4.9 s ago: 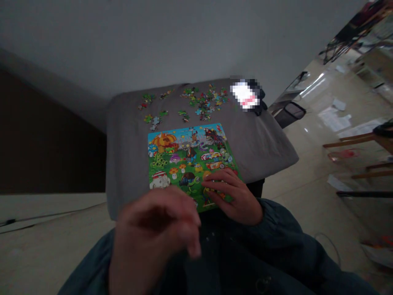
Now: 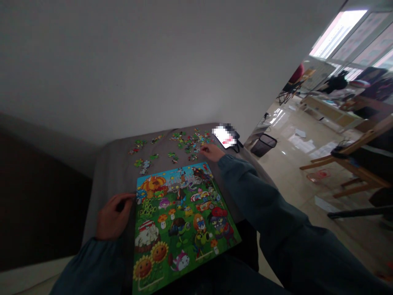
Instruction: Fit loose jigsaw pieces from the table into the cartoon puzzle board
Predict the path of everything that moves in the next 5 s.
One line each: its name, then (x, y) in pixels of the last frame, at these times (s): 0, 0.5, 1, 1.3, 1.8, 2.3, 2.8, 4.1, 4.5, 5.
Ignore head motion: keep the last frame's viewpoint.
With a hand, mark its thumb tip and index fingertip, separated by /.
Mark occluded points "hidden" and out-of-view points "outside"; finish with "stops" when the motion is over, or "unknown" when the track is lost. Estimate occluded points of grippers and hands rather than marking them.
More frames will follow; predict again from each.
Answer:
green jigsaw piece: hidden (203, 145) (209, 152) (188, 212) (188, 211) (191, 207) (201, 217) hidden hidden hidden
gray-blue jigsaw piece: (146, 166) (146, 166) (146, 166) (146, 166) (146, 166) (146, 166) (146, 166) (145, 167) (147, 172) (159, 191)
left hand: (130, 199)/(133, 198) (131, 199)/(135, 197) (131, 199)/(136, 197) (133, 199)/(138, 197) (132, 200)/(136, 198) (133, 200)/(137, 198) (133, 200)/(136, 198) (152, 172)/(149, 166) (148, 174)/(150, 169) (199, 260)/(216, 243)
right hand: (200, 152)/(199, 154) (201, 143)/(202, 142) (208, 157)/(205, 155) (192, 218)/(186, 210) (190, 220)/(187, 208) (193, 214)/(189, 205) (205, 229)/(199, 220) (235, 196)/(231, 193) (235, 196)/(232, 194) (208, 236)/(197, 228)

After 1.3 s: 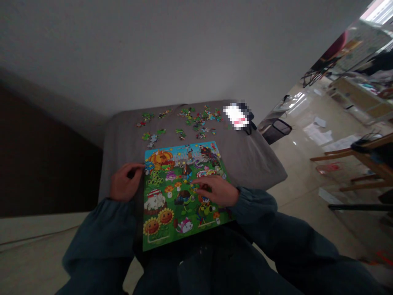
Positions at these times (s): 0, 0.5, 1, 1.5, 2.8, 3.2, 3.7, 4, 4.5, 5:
green jigsaw piece: (192, 185) (193, 185) (196, 181) (204, 192) hidden hidden hidden hidden hidden hidden
gray-blue jigsaw piece: (152, 140) (152, 140) (152, 140) (152, 140) (151, 141) (153, 145) (165, 164) (174, 180) (199, 219) (192, 217)
left hand: (140, 169)/(144, 168) (139, 169)/(143, 168) (140, 169)/(143, 168) (140, 169)/(143, 169) (158, 146)/(155, 140) (154, 147)/(156, 143) (202, 225)/(220, 213) (192, 222)/(207, 215) (187, 214)/(198, 209) (177, 216)/(186, 209)
right hand: (196, 191)/(191, 183) (194, 193)/(192, 182) (197, 188)/(194, 180) (208, 202)/(203, 193) (240, 176)/(236, 173) (241, 176)/(237, 174) (212, 207)/(201, 199) (206, 210)/(198, 203) (202, 214)/(192, 209) (199, 217)/(195, 208)

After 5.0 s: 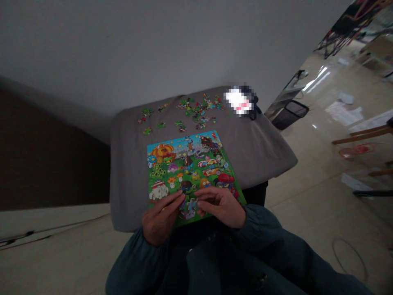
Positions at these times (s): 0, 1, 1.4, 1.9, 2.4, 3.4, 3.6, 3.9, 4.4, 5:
green jigsaw piece: hidden (227, 164) (226, 165) (222, 164) (180, 144) (180, 150) (180, 150) (180, 150) (185, 163) (195, 187)
gray-blue jigsaw piece: (190, 206) (124, 185) (133, 182) (137, 182) (141, 186) (140, 182) (140, 183) (144, 180) (151, 182) (159, 185)
left hand: (177, 205)/(185, 198) (134, 186)/(128, 182) (135, 185)/(132, 183) (145, 183)/(141, 180) (145, 183)/(144, 179) (147, 182)/(147, 179) (147, 182)/(149, 178) (149, 180)/(152, 176) (179, 197)/(189, 191) (164, 186)/(157, 175)
right hand: (196, 205)/(194, 197) (229, 170)/(225, 165) (228, 167)/(224, 166) (227, 167)/(222, 165) (184, 149)/(178, 145) (181, 151)/(179, 148) (180, 151)/(179, 151) (180, 151)/(178, 153) (178, 206)/(174, 187) (201, 192)/(193, 183)

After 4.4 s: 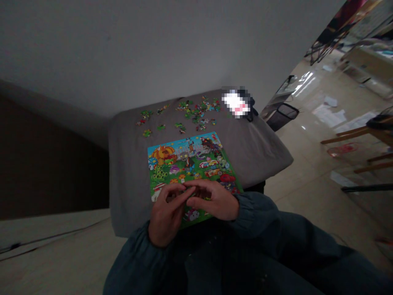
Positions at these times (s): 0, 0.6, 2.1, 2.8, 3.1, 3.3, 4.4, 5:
green jigsaw piece: (188, 163) (201, 187) (189, 188) (208, 165) (201, 180) (195, 180) stops
gray-blue jigsaw piece: (155, 184) (164, 186) (161, 182) stops
left hand: (185, 197)/(195, 190) (169, 187)/(160, 176) (165, 183)/(160, 176) stops
right hand: (186, 206)/(179, 188) (207, 191)/(198, 183) (196, 195)/(187, 186) (214, 168)/(209, 164) (204, 181)/(202, 180) (201, 187)/(199, 188) (202, 190)/(200, 191) (202, 191)/(199, 191)

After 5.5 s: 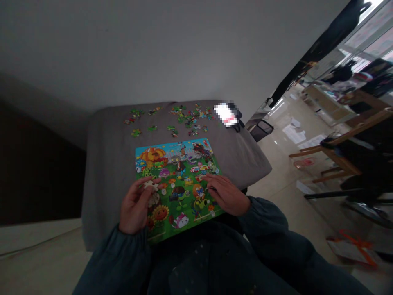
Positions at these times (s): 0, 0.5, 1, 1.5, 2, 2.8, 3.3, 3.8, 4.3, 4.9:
green jigsaw piece: (204, 182) (205, 184) (205, 184) (196, 178) (192, 176) (205, 199) (214, 195) (231, 169) (232, 161) (232, 161)
gray-blue jigsaw piece: (150, 186) (152, 185) (152, 186) (152, 186) (152, 185) (138, 197) (138, 203) (152, 172) (199, 153) (199, 150)
left hand: (154, 186)/(151, 180) (154, 186)/(150, 179) (155, 186)/(151, 180) (155, 187)/(150, 179) (155, 187)/(151, 180) (129, 188)/(142, 181) (148, 202)/(139, 183) (150, 180)/(153, 163) (202, 152)/(198, 150) (201, 151)/(199, 151)
right hand: (209, 191)/(205, 192) (209, 193)/(205, 194) (210, 194)/(207, 195) (199, 185)/(196, 187) (196, 183)/(192, 184) (209, 201)/(205, 200) (218, 198)/(215, 196) (233, 170)/(231, 169) (235, 163)/(232, 162) (236, 162)/(232, 162)

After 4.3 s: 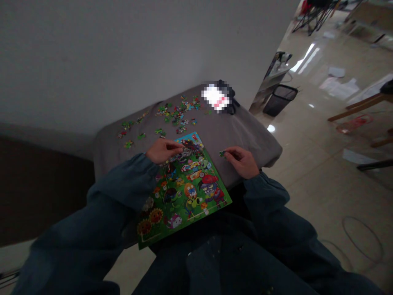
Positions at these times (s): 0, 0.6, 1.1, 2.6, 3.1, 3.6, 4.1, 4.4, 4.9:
left hand: (185, 151)/(184, 149) (188, 149)/(188, 148) (189, 149)/(187, 147) (190, 163)/(192, 154) (188, 162)/(191, 155) (192, 153)/(185, 151) (184, 150)/(180, 153) (184, 153)/(181, 155) (194, 173)/(189, 159)

